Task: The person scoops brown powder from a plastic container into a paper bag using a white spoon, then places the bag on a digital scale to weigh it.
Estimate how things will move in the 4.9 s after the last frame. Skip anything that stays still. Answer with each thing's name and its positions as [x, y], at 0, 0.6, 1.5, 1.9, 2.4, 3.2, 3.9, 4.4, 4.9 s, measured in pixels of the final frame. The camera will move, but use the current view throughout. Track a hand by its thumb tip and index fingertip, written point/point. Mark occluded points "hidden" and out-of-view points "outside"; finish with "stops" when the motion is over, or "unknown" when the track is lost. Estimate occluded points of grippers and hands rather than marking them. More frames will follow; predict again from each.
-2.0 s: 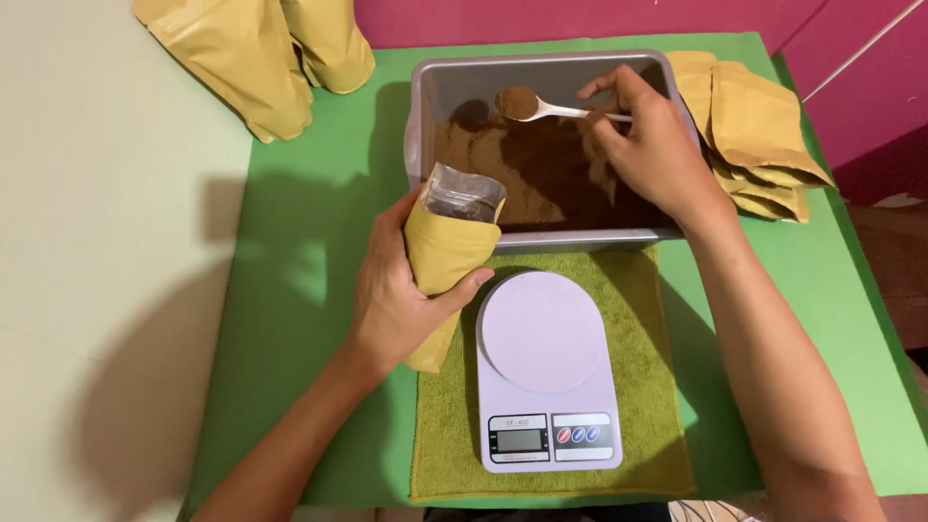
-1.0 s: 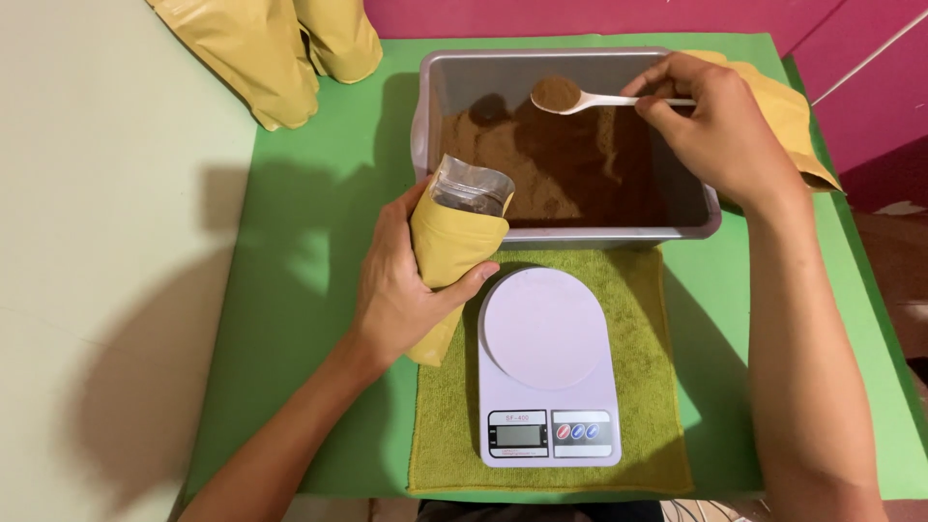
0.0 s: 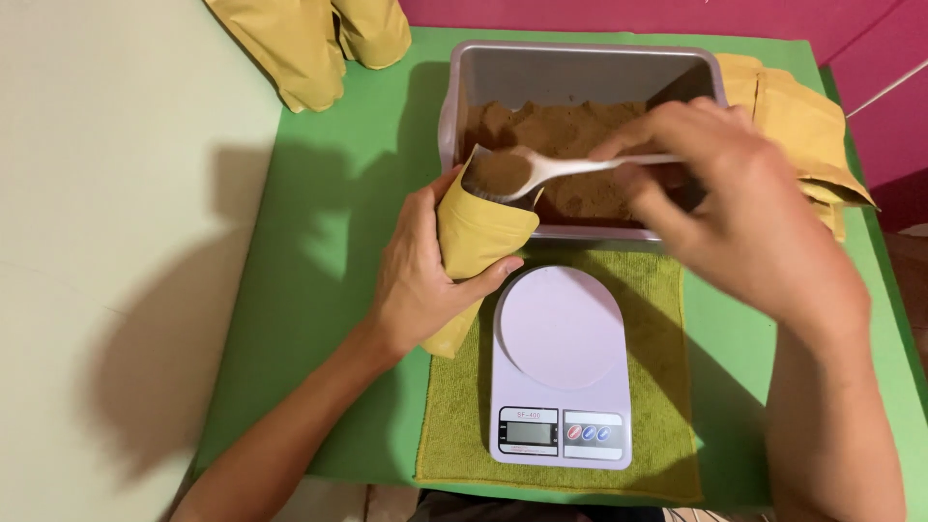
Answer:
white plastic spoon: [573, 167] [584, 158] [625, 116] [602, 164] [579, 172] [634, 105] [636, 106] [639, 99] [642, 91]
right hand: [620, 181]/[597, 163] [623, 160]/[597, 150] [650, 134]/[644, 120] [634, 164]/[621, 172] [603, 166]/[584, 158] [671, 107]/[683, 62] [669, 109]/[671, 88] [674, 100]/[675, 78] [674, 96]/[681, 64]

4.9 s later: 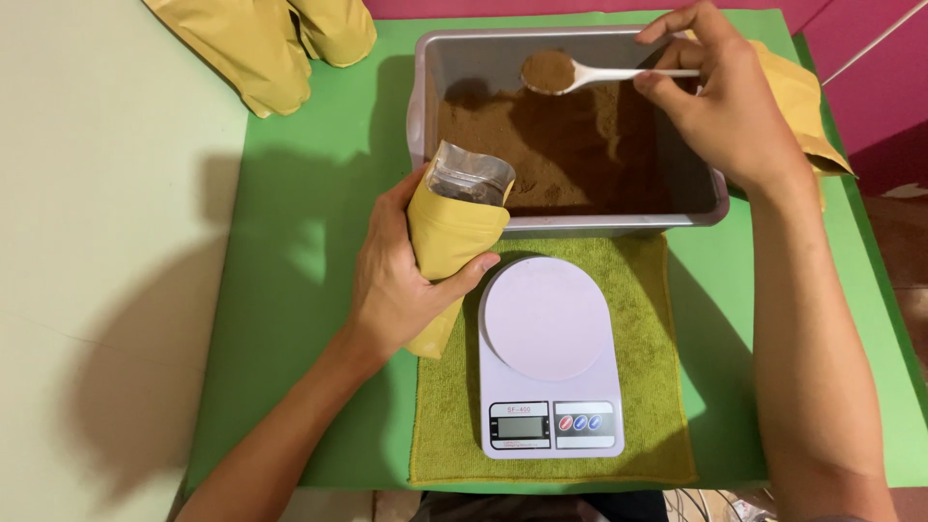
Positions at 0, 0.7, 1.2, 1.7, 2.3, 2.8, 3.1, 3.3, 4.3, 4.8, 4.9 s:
white plastic spoon: [609, 74] [610, 74] [571, 126] [646, 60] [634, 71] [588, 108] stops
open yellow foil-lined paper bag: [454, 242] [454, 242] [455, 242] [451, 262] [446, 257] [459, 246] stops
left hand: [492, 262]/[423, 173] [492, 262]/[422, 172] [492, 260]/[424, 174] [488, 296]/[400, 205] [492, 278]/[393, 194] [479, 275]/[366, 161] [475, 310]/[392, 251] unknown
right hand: [642, 77]/[646, 44] [646, 76]/[647, 61] [615, 129]/[605, 119] [734, 52]/[726, 31] [700, 64]/[681, 57] [627, 105]/[614, 102] stops

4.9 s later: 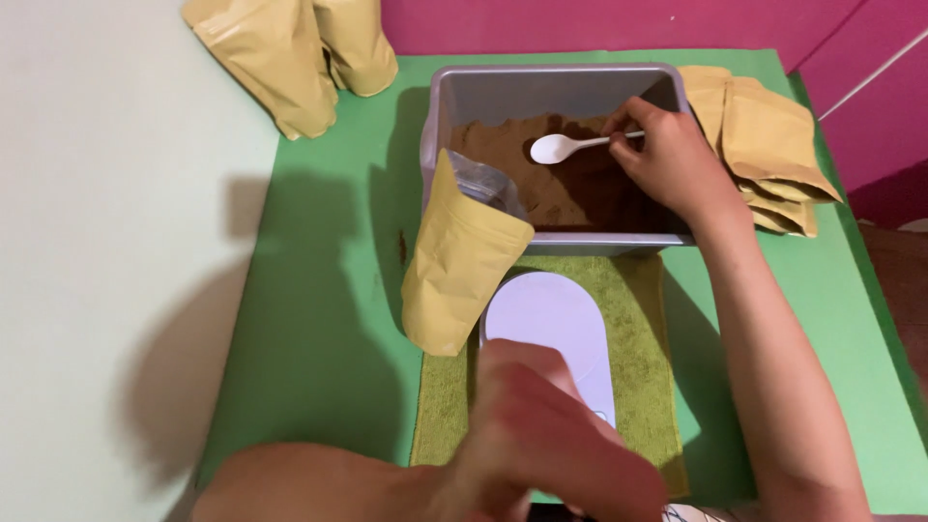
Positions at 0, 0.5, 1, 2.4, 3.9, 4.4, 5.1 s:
white plastic spoon: [587, 142] [587, 142] [589, 142] [583, 143] [584, 147] [583, 144] [596, 125]
left hand: [586, 504]/[548, 521] [527, 433]/[537, 443] [529, 345]/[454, 272] [490, 273]/[408, 186] [488, 257]/[435, 148] [478, 255]/[428, 173] [482, 257]/[422, 182]

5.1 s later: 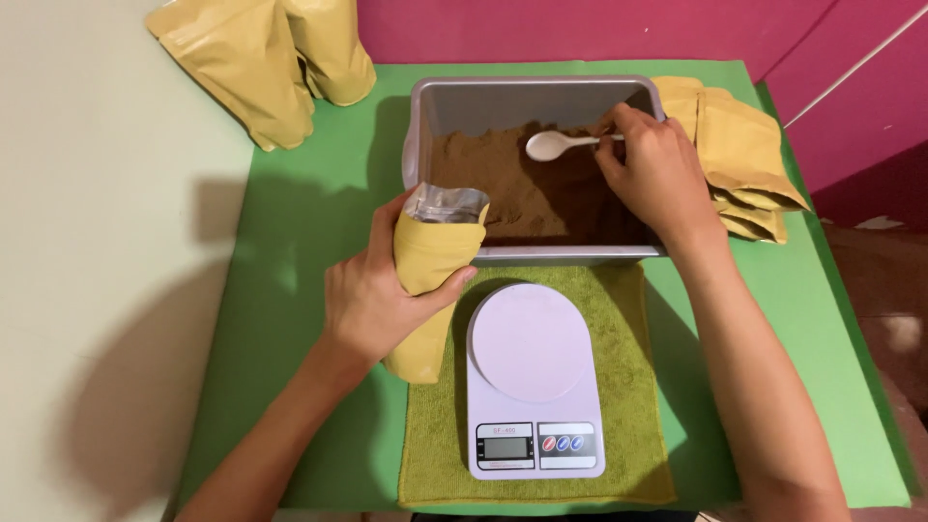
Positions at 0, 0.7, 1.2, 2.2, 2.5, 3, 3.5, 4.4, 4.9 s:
white plastic spoon: [577, 141] [533, 168] [604, 163] [523, 193] [570, 151] [567, 159] [545, 205] [508, 223] [511, 176]
open yellow foil-lined paper bag: [434, 273] [437, 273] [438, 272] [433, 274] [447, 274] [444, 273] [444, 273] [413, 280] [431, 274]
left hand: [469, 275]/[406, 200] [471, 275]/[407, 202] [470, 274]/[408, 197] [468, 294]/[396, 208] [488, 315]/[388, 203] [473, 298]/[393, 205] [474, 300]/[403, 216] [445, 285]/[385, 220] [461, 285]/[397, 220]
right hand: [609, 145]/[604, 140] [559, 184]/[539, 168] [646, 173]/[614, 169] [557, 197]/[536, 189] [608, 166]/[583, 149] [601, 171]/[581, 159] [585, 201]/[569, 204] [540, 217]/[525, 215] [536, 191]/[523, 174]

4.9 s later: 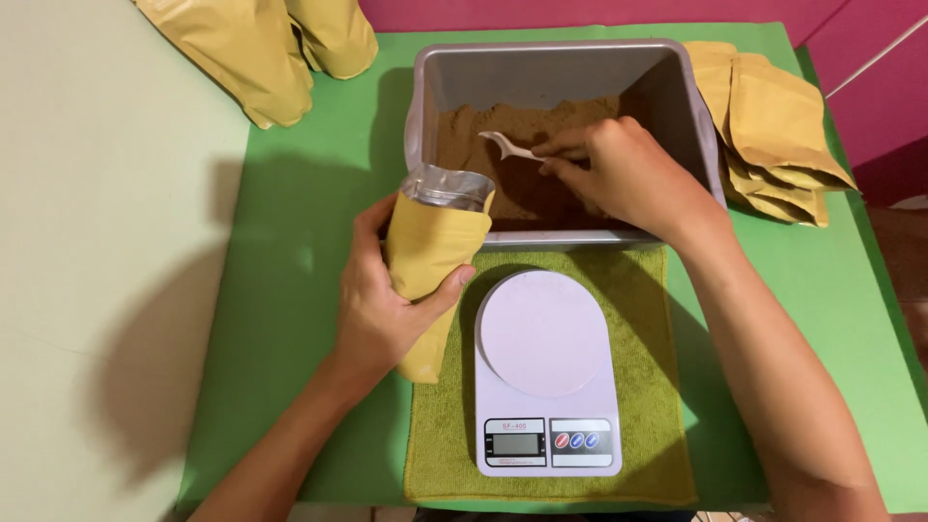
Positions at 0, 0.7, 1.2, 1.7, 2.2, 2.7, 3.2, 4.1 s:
white plastic spoon: [522, 152] [492, 147] [476, 121] [627, 114] [636, 98] [612, 118] [513, 110] [555, 126]
right hand: [551, 169]/[536, 150] [542, 162]/[520, 149] [514, 126]/[494, 120] [656, 98]/[654, 105] [653, 104]/[652, 98] [635, 120]/[631, 119] [561, 133]/[546, 124] [585, 139]/[571, 120]

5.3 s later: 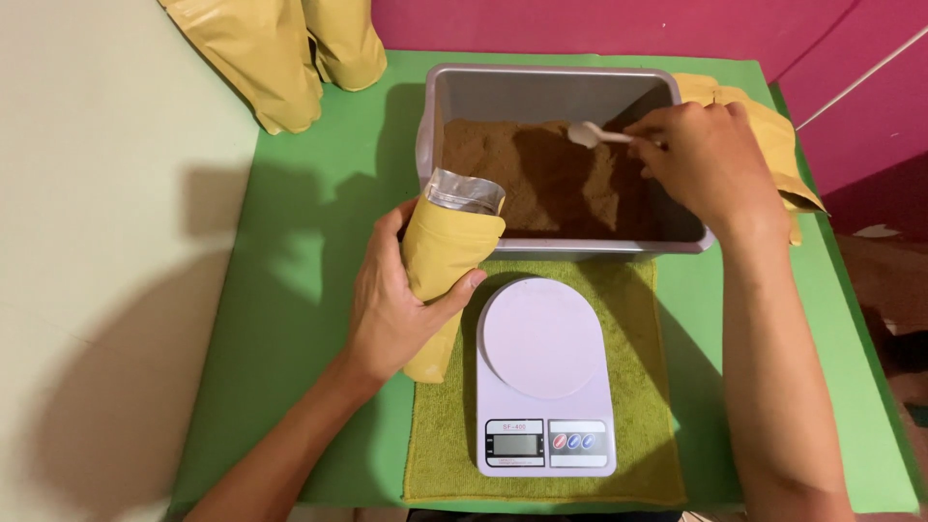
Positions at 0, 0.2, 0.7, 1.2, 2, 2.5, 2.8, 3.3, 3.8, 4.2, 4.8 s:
white plastic spoon: [612, 136] [584, 160] [630, 145] [640, 155] [661, 126] [689, 228] [664, 172] [666, 154] [650, 132] [647, 124] [660, 157]
right hand: [636, 144]/[625, 137] [618, 165]/[606, 161] [672, 152]/[647, 155] [679, 163]/[660, 162] [688, 126]/[677, 125] [722, 223]/[713, 223] [710, 165]/[689, 166] [697, 159]/[690, 157] [681, 143]/[663, 132] [670, 138]/[660, 124] [694, 160]/[671, 159]

